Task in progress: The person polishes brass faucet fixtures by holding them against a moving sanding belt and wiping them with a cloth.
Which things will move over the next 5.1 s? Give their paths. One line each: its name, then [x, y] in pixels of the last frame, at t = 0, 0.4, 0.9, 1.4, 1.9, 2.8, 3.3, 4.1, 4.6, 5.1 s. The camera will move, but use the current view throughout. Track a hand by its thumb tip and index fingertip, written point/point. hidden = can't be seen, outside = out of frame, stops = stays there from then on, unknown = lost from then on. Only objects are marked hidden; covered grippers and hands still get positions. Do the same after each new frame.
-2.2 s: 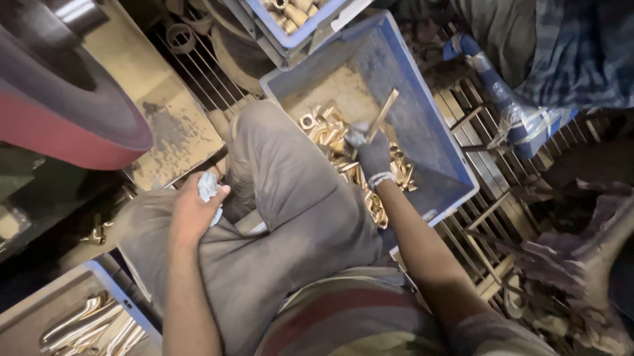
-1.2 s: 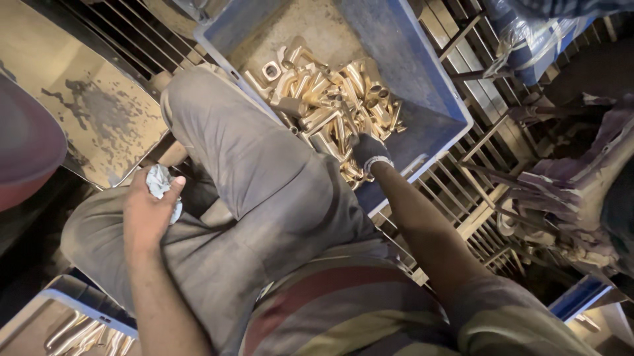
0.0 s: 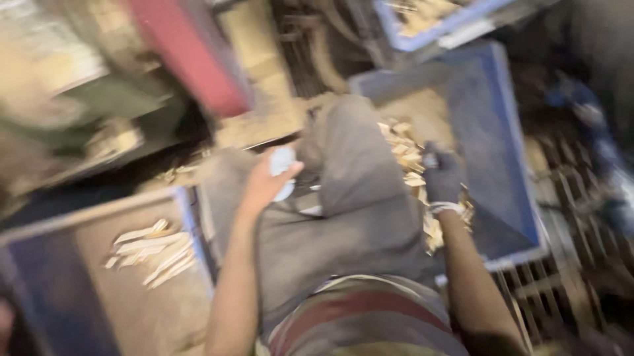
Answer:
light blue cloth: [282, 168] [231, 188] [119, 283] [108, 246] [130, 238] [91, 257] [95, 281] [165, 216] [199, 188] [241, 177]
curved brass faucet spout: [141, 233] [141, 233] [141, 233] [141, 233] [138, 238] [134, 248] [70, 252] [273, 154] [283, 155] [272, 185]
left hand: [299, 167]/[291, 149] [238, 177]/[229, 165] [110, 272]/[110, 271] [117, 238]/[105, 238] [159, 206]/[146, 199] [99, 249]/[89, 251] [30, 284]/[53, 267] [180, 207]/[156, 195] [206, 187]/[192, 169] [237, 161]/[248, 147]
right hand: [429, 154]/[428, 147] [315, 120]/[313, 109] [307, 130]/[309, 117] [311, 131]/[311, 117] [297, 112]/[301, 100] [250, 134]/[247, 119] [260, 156]/[250, 138] [304, 157]/[290, 152] [314, 153]/[300, 151] [299, 194]/[278, 186]

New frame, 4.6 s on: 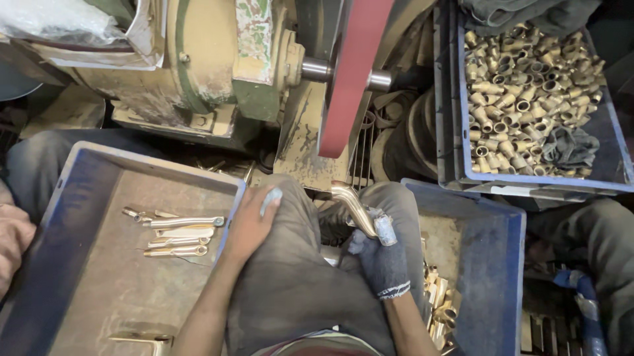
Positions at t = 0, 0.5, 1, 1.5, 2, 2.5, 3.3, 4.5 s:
light blue cloth: [270, 201] [311, 208] [321, 211] [317, 189] [317, 187] [316, 180] [315, 188] [316, 175]
curved brass faucet spout: [354, 208] [338, 225] [332, 232] [330, 196] [329, 184] [328, 179] [326, 195] [324, 179]
left hand: [278, 202]/[273, 184] [318, 196]/[326, 190] [321, 191]/[337, 190] [317, 169]/[333, 175] [319, 171]/[330, 172] [319, 172]/[328, 172] [318, 170]/[327, 168] [319, 167]/[325, 166]
right hand: [381, 217]/[367, 211] [361, 241]/[342, 227] [336, 246]/[322, 238] [333, 203]/[322, 202] [339, 185]/[323, 186] [332, 171]/[320, 169] [331, 202]/[317, 199] [314, 199]/[309, 185]

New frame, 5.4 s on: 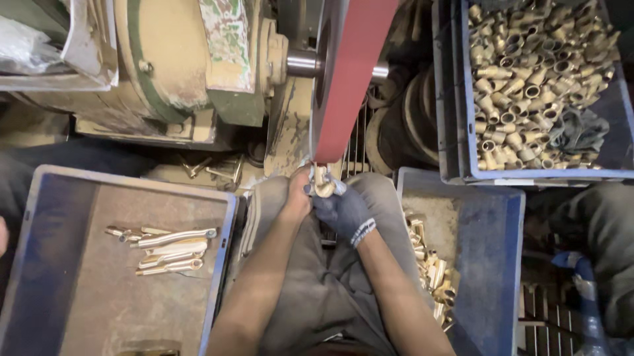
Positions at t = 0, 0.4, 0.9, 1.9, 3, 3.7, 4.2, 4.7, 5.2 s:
light blue cloth: [310, 175] [313, 187] [311, 171] [314, 198] [318, 193] [313, 176] stops
curved brass faucet spout: [322, 179] [324, 185] [323, 176] [336, 220] [350, 193] [328, 166] [329, 166] [325, 170] [326, 171]
left hand: [311, 164]/[320, 162] [309, 162]/[321, 161] [309, 159]/[318, 158] [326, 183]/[330, 178] [311, 169]/[328, 168] [303, 156]/[313, 155] stops
right hand: [330, 180]/[313, 186] [330, 187]/[325, 189] [323, 184]/[312, 183] [349, 240]/[338, 235] [366, 223]/[372, 195] [330, 177]/[335, 160] [329, 180]/[337, 164] [318, 181]/[330, 170] [317, 184]/[330, 170]

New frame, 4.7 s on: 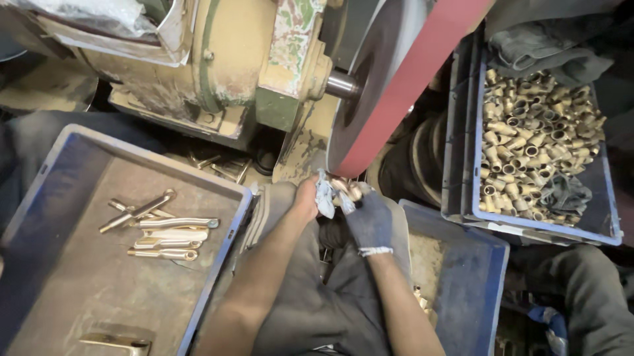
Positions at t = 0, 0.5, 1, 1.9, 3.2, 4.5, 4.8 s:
light blue cloth: [324, 196] [326, 196] [328, 199] [325, 198] [311, 190] [307, 200] [310, 209]
curved brass faucet spout: [343, 188] [344, 189] [345, 192] [348, 194] [350, 183] [341, 185] [343, 215]
left hand: [319, 174]/[330, 175] [322, 174]/[333, 175] [323, 176]/[331, 176] [323, 174]/[330, 175] [329, 189]/[319, 161] [315, 172]/[319, 181] [314, 181]/[323, 178]
right hand: [343, 195]/[355, 187] [341, 197]/[355, 187] [338, 200]/[357, 193] [343, 206]/[360, 201] [365, 195]/[370, 175] [368, 179]/[359, 195] [348, 233]/[354, 215]

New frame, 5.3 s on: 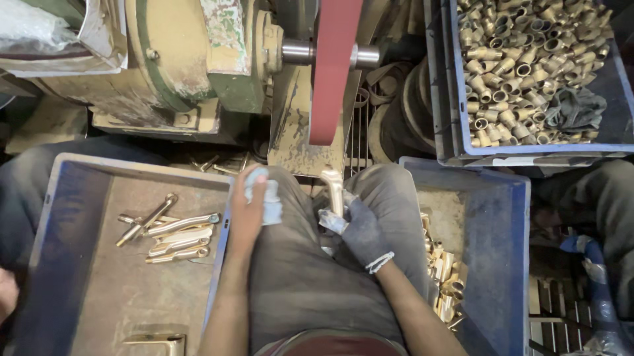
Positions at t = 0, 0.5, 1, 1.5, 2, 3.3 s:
light blue cloth: [266, 198] [268, 193] [310, 198] [310, 172] [308, 175] [314, 177]
curved brass faucet spout: [335, 191] [339, 194] [327, 182] [320, 152] [323, 169] [328, 156]
left hand: [264, 180]/[258, 165] [277, 203]/[272, 181] [316, 193]/[317, 173] [316, 161]/[319, 151] stops
right hand: [323, 215]/[334, 196] [329, 217]/[335, 197] [333, 195]/[333, 175] [338, 158]/[332, 141] [322, 191]/[326, 182] [340, 166]/[338, 146]

